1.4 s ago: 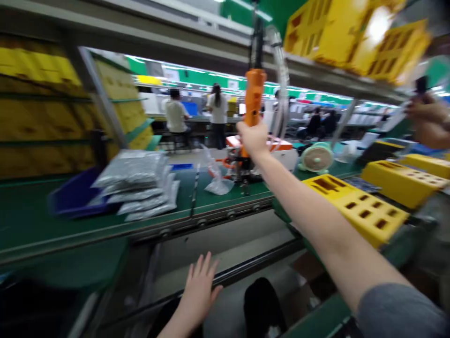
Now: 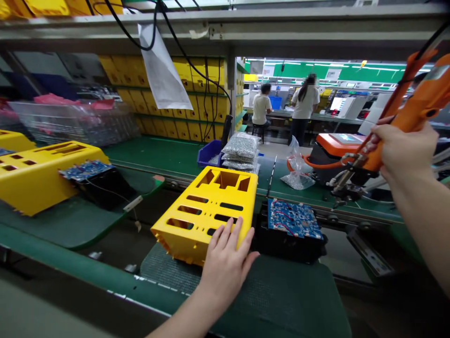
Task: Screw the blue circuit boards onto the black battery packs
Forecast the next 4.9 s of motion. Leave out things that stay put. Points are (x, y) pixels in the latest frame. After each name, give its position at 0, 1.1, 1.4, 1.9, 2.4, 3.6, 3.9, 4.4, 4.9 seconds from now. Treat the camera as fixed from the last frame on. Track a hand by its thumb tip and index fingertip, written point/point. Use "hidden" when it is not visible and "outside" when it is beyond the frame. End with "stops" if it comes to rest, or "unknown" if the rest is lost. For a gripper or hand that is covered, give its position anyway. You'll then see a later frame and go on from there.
orange electric screwdriver: (411, 115) (436, 117) (433, 121) (433, 121) (430, 122) (417, 107) (395, 119) (391, 122) (420, 106)
black battery pack with blue circuit board: (292, 230) (289, 221) stops
yellow slotted plastic housing: (210, 211) (240, 204) stops
green conveyor tray: (264, 286) (308, 263) stops
left hand: (254, 250)/(253, 227) (276, 227)/(260, 210) (278, 226)/(261, 211) stops
right hand: (374, 129)/(385, 123) (382, 136)/(395, 133) (377, 140)/(388, 139) (376, 141)/(386, 140) (375, 142)/(382, 142) (364, 130)/(375, 129) (350, 137)/(361, 136) (344, 143)/(356, 143) (380, 117)/(391, 118)

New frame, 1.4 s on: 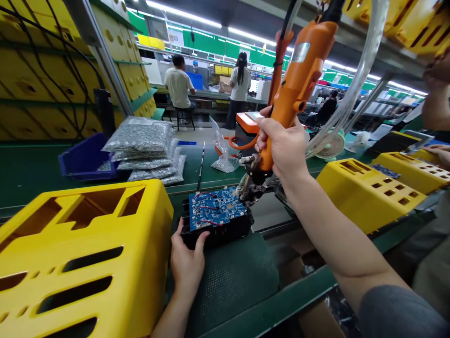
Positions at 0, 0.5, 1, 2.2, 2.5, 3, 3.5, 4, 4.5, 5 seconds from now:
orange electric screwdriver: (292, 94) (292, 94) (291, 95) (278, 78) (267, 93) (264, 96) (276, 73) (243, 90) (248, 93) (239, 94)
black battery pack with blue circuit board: (217, 216) (218, 216) (218, 216) (219, 216) (219, 217) (219, 217) (218, 216) (222, 217) (228, 215) (230, 214)
left hand: (204, 231)/(183, 222) (205, 231)/(184, 223) (205, 232)/(183, 222) (205, 232)/(182, 221) (206, 232)/(182, 221) (207, 231)/(184, 221) (207, 232)/(184, 221) (211, 231)/(189, 221) (219, 229)/(196, 218) (222, 228)/(199, 217)
right hand: (260, 118)/(268, 116) (259, 120)/(267, 118) (259, 120)/(265, 120) (245, 106)/(254, 106) (236, 116)/(247, 114) (234, 124)/(244, 124) (248, 88)/(260, 90) (209, 114)/(222, 113) (218, 120)/(228, 117) (213, 123)/(225, 122)

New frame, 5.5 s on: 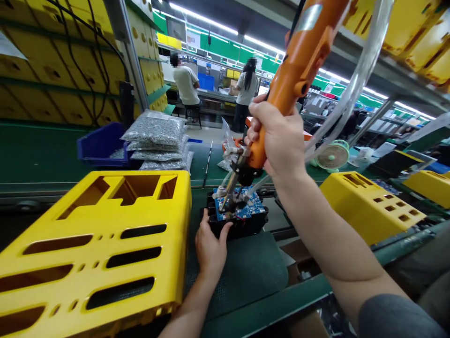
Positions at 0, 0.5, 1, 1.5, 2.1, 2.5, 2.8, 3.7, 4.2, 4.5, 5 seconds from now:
orange electric screwdriver: (288, 83) (264, 97) (257, 98) (304, 73) (303, 90) (317, 91) (307, 92) (292, 102) (288, 102) (310, 83) (289, 102)
right hand: (254, 103)/(264, 105) (232, 119)/(242, 119) (223, 125)/(234, 126) (267, 98)/(277, 99) (275, 109)/(284, 107) (291, 109)/(298, 106) (279, 108)/(285, 108) (266, 117)/(271, 117) (265, 114)/(272, 115) (284, 96)/(290, 97) (270, 116)/(275, 113)

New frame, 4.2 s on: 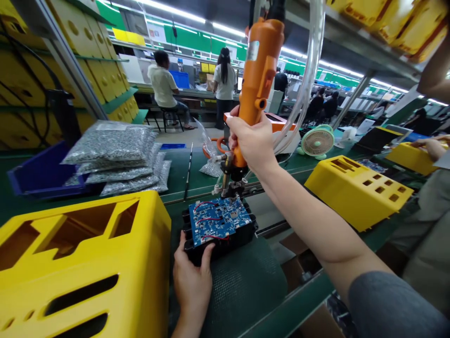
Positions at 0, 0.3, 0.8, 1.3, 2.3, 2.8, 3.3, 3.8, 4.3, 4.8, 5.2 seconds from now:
orange electric screwdriver: (254, 92) (278, 64) (258, 93) (255, 95) (247, 90) (240, 94) (256, 43) (225, 86) (223, 91) (210, 92) (237, 48)
right hand: (228, 112)/(237, 112) (249, 85)/(257, 85) (238, 113)/(244, 108) (233, 117)/(241, 114) (224, 111)/(232, 108) (217, 118)/(226, 115) (224, 70)/(235, 74) (197, 113)/(209, 109) (194, 119)/(206, 115) (182, 125)/(196, 124) (209, 78)/(220, 76)

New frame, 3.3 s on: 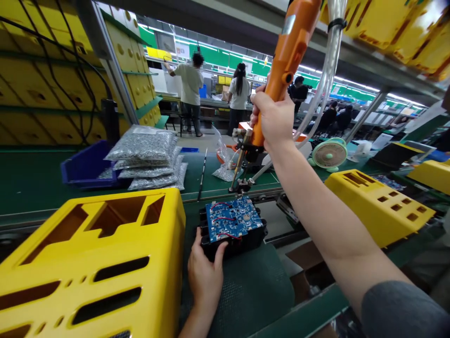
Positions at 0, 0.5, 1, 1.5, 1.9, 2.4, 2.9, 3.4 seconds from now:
orange electric screwdriver: (281, 71) (254, 104) (252, 107) (241, 108) (266, 76) (247, 105) (234, 107) (248, 79)
right hand: (253, 91)/(261, 94) (228, 124)/(238, 121) (225, 128)/(235, 126) (215, 133)/(226, 133) (240, 97)/(249, 96) (224, 122)/(231, 119) (216, 127)/(222, 125) (226, 100)/(233, 96)

